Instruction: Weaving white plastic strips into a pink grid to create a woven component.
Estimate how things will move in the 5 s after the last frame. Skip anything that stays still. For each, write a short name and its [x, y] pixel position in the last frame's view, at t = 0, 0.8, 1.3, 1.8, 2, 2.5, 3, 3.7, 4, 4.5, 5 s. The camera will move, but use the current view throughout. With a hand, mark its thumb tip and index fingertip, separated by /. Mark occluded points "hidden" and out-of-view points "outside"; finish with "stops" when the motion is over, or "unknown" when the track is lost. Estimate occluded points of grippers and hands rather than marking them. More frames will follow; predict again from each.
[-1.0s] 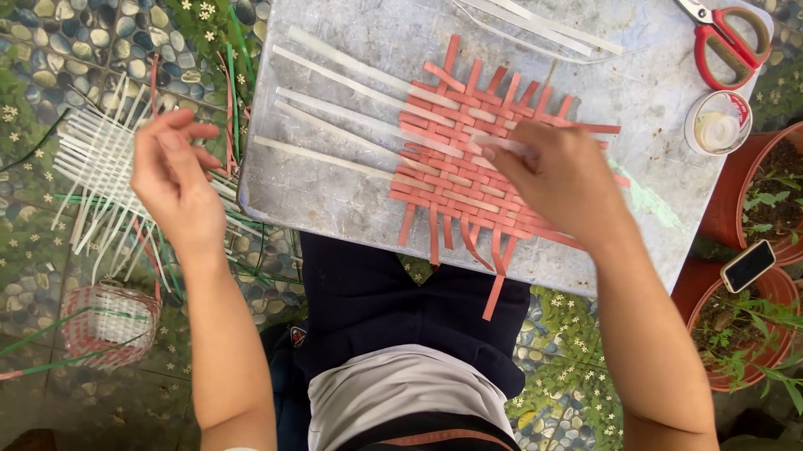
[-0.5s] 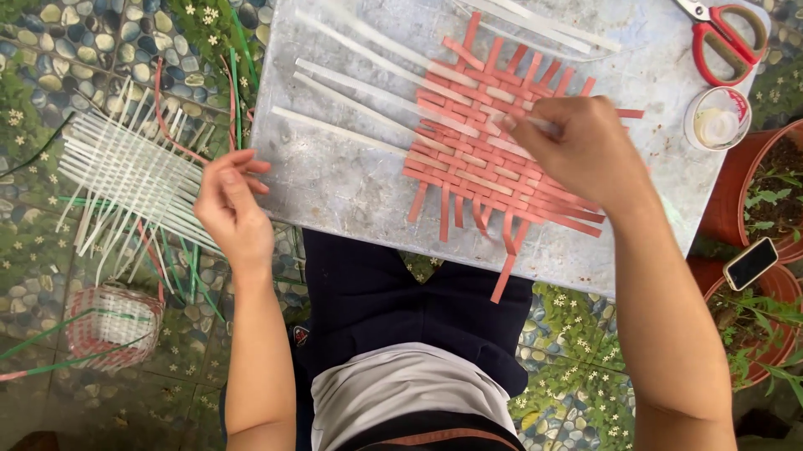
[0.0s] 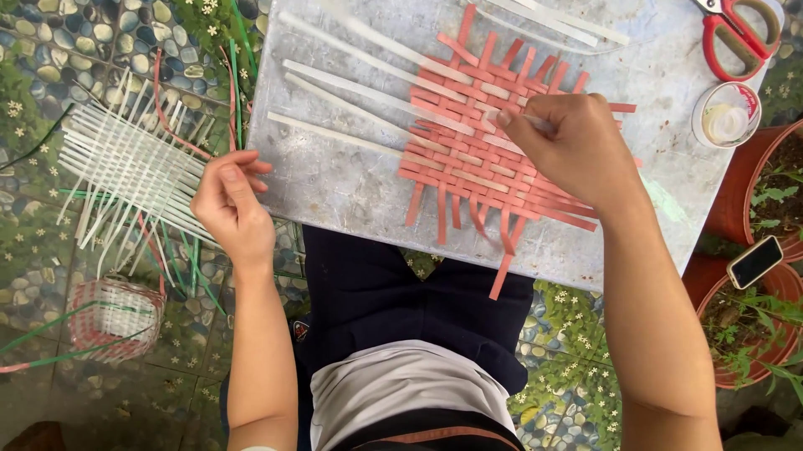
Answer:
pink woven grid with white strips: [484, 140] [562, 144] [597, 148] [520, 143] [490, 147] [491, 147] [483, 142] stops
left hand: [224, 161]/[258, 158] [243, 159]/[272, 159] [242, 163]/[274, 160] [328, 202]/[349, 186] [357, 249]/[370, 200] [445, 232]/[467, 226] [463, 228]/[456, 227] [453, 254]/[461, 223] [457, 240]/[454, 229] [467, 219]/[458, 224] [469, 228]/[463, 224]
right hand: [514, 125]/[542, 157] [627, 119]/[701, 178] [654, 122]/[722, 185] [562, 120]/[588, 177] [515, 135]/[519, 152] [558, 215]/[544, 216] [489, 265]/[489, 236] [493, 253]/[492, 236] [503, 237]/[493, 235] [514, 225]/[505, 232] [517, 232]/[510, 219]

